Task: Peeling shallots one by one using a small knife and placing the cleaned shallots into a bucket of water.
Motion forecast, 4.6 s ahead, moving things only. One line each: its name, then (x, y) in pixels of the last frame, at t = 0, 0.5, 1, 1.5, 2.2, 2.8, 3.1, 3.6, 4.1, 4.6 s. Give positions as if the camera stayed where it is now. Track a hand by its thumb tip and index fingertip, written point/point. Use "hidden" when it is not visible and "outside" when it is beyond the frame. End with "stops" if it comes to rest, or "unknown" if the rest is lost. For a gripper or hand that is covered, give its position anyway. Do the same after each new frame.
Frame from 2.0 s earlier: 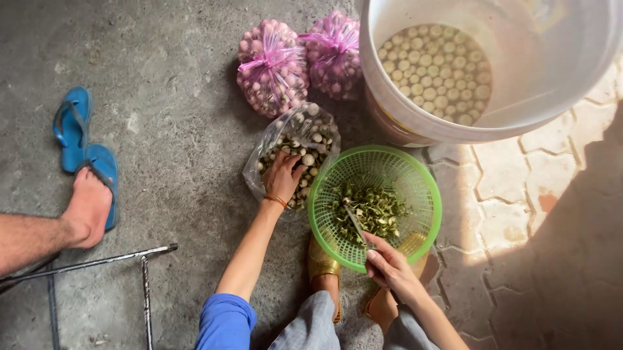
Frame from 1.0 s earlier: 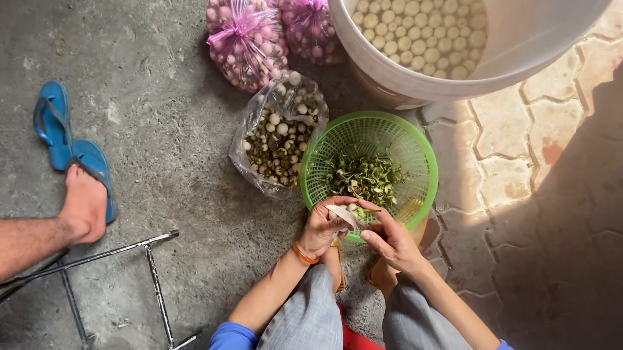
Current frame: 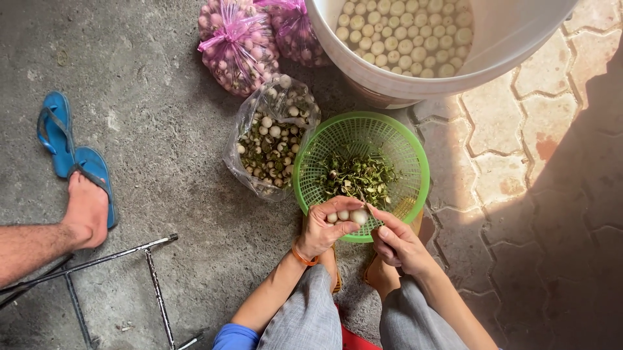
small knife: (378, 229) (377, 231) (389, 215) (386, 229) (355, 205) (352, 210) (358, 212) (363, 216) (374, 226) (373, 222)
handful of small white shallots: (348, 216) (348, 222) (373, 24) hidden hidden hidden hidden hidden hidden hidden
handful of small white shallots: hidden hidden hidden hidden hidden (324, 176) (355, 195) (356, 204) (356, 201) hidden
left hand: (362, 223)/(361, 198) (350, 207)/(359, 198) (276, 31)/outside (282, 157)/(279, 148) (260, 157)/(263, 145) (319, 177)/(319, 165) (351, 201)/(352, 183) (358, 211)/(362, 193) (354, 207)/(358, 191) (290, 152)/(285, 141)
right hand: (384, 230)/(370, 208) (382, 227)/(372, 204) (390, 215)/(389, 186) (380, 208)/(369, 192) (355, 208)/(353, 185) (357, 217)/(354, 185) (363, 224)/(366, 189) (368, 229)/(365, 200) (374, 226)/(372, 190) (370, 217)/(387, 182)

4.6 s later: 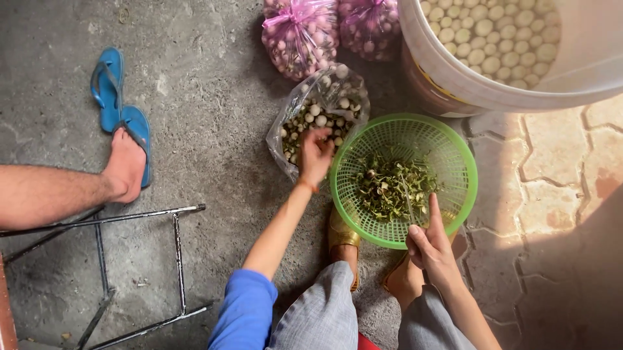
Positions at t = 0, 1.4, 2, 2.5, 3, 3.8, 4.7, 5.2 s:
small knife: (414, 231) (426, 233) (416, 235) (390, 223) (387, 229) (419, 235) (376, 222) (389, 224)
handful of small white shallots: hidden (401, 221) (373, 205) (353, 195) (372, 220) (363, 200) (363, 213) (371, 226)
left hand: (334, 145)/(332, 133) (400, 217)/(408, 210) (326, 126)/(316, 119) (352, 189)/(358, 174) (393, 232)/(392, 211) (364, 198)/(367, 187) (370, 212)/(373, 198) (388, 224)/(390, 213)
right hand: (413, 226)/(435, 193) (429, 233)/(417, 215) (414, 228)/(427, 196) (393, 233)/(393, 198) (395, 241)/(394, 214) (415, 229)/(415, 200) (383, 238)/(384, 199) (393, 237)/(391, 216)

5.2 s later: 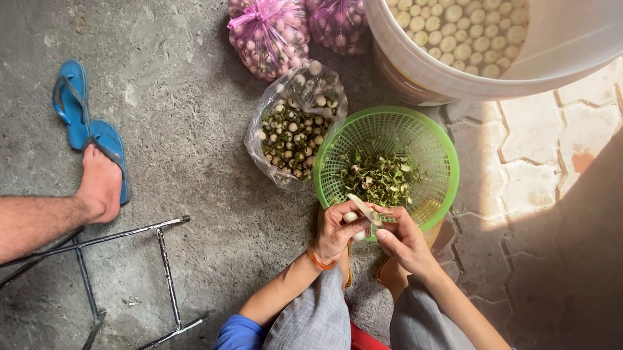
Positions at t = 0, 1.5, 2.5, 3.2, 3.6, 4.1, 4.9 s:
small knife: (373, 218) (369, 212) (400, 229) (413, 235) (396, 220) (376, 222) (387, 234)
handful of small white shallots: (355, 222) (335, 181) (362, 212) hidden hidden hidden hidden
handful of small white shallots: hidden hidden hidden hidden hidden (340, 178) (378, 223)
left hand: (372, 218)/(373, 207) (347, 188)/(345, 169) (375, 229)/(380, 205) (327, 95)/(325, 82) (304, 151)/(306, 138) (333, 180)/(336, 170) (378, 224)/(379, 213)
right hand: (378, 230)/(374, 210) (375, 226)/(374, 191) (402, 234)/(394, 199) (415, 216)/(415, 188) (396, 214)/(393, 189) (377, 226)/(375, 191) (390, 236)/(383, 218)

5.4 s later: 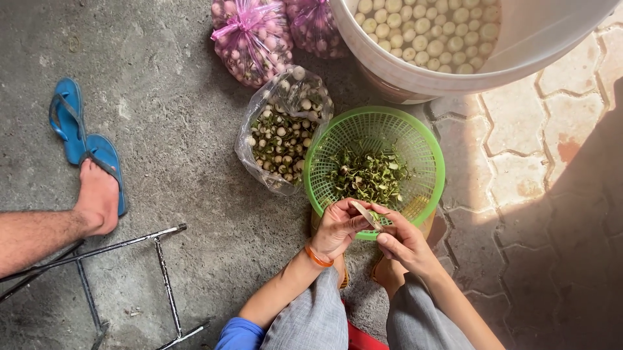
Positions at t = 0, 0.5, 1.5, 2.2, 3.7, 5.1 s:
small knife: (376, 225) (377, 231) (372, 210) (365, 219) (380, 213) (387, 221)
handful of small white shallots: (366, 216) (366, 211) (291, 161) (356, 221) hidden (367, 218)
left hand: (370, 218)/(369, 206) (361, 211)/(368, 202) (293, 166)/(289, 151) (368, 228)/(367, 213) (295, 169)/(296, 155) (377, 221)/(383, 214)
right hand: (381, 235)/(374, 205) (384, 234)/(374, 203) (376, 214)/(382, 182) (373, 231)/(363, 209) (383, 212)/(379, 188) (393, 228)/(385, 210)

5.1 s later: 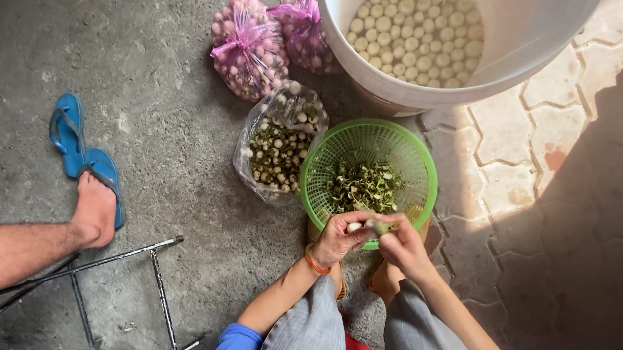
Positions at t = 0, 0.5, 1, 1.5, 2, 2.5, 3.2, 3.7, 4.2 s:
small knife: (382, 230) (388, 235) (378, 233) (357, 225) (358, 229) (381, 236) (367, 232) (390, 238) (387, 238)
handful of small white shallots: (361, 227) (343, 223) (318, 205) (295, 189) (347, 236) (359, 238) (352, 237) (329, 224) hidden
left hand: (371, 230)/(378, 222) (344, 220)/(353, 205) (281, 145)/(282, 140) (297, 175)/(301, 168) (355, 228)/(358, 212) (368, 229)/(372, 219) (367, 235)/(368, 223) (333, 209)/(342, 203) (279, 159)/(275, 154)
right hand: (388, 237)/(379, 219) (388, 231)/(379, 208) (378, 223)/(376, 197) (363, 228)/(359, 198) (369, 240)/(362, 214) (387, 234)/(375, 220) (376, 246)/(367, 223) (393, 227)/(379, 206) (386, 221)/(384, 199)

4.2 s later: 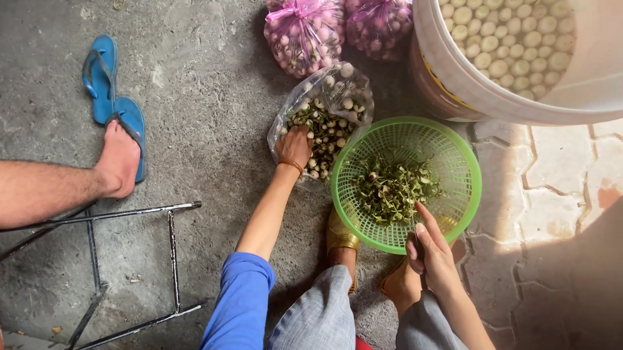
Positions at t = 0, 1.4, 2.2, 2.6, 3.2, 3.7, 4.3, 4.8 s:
small knife: (416, 243) (419, 235) (408, 237) (416, 257) (421, 252) (408, 245) (410, 240) (406, 220)
handful of small white shallots: hidden (383, 229) (375, 220) (525, 7) hidden hidden hidden hidden
left hand: (310, 140)/(307, 133) (391, 222)/(400, 213) (380, 209)/(391, 205) outside (337, 111)/(333, 101) (326, 128)/(333, 119) (398, 211)/(399, 197) (402, 222)/(402, 213)
right hand: (420, 226)/(419, 202) (422, 237)/(409, 216) (410, 236)/(403, 209) (418, 235)/(415, 205) (418, 232)/(408, 210) (406, 227)/(405, 199) (414, 237)/(416, 200) (411, 237)/(411, 216)

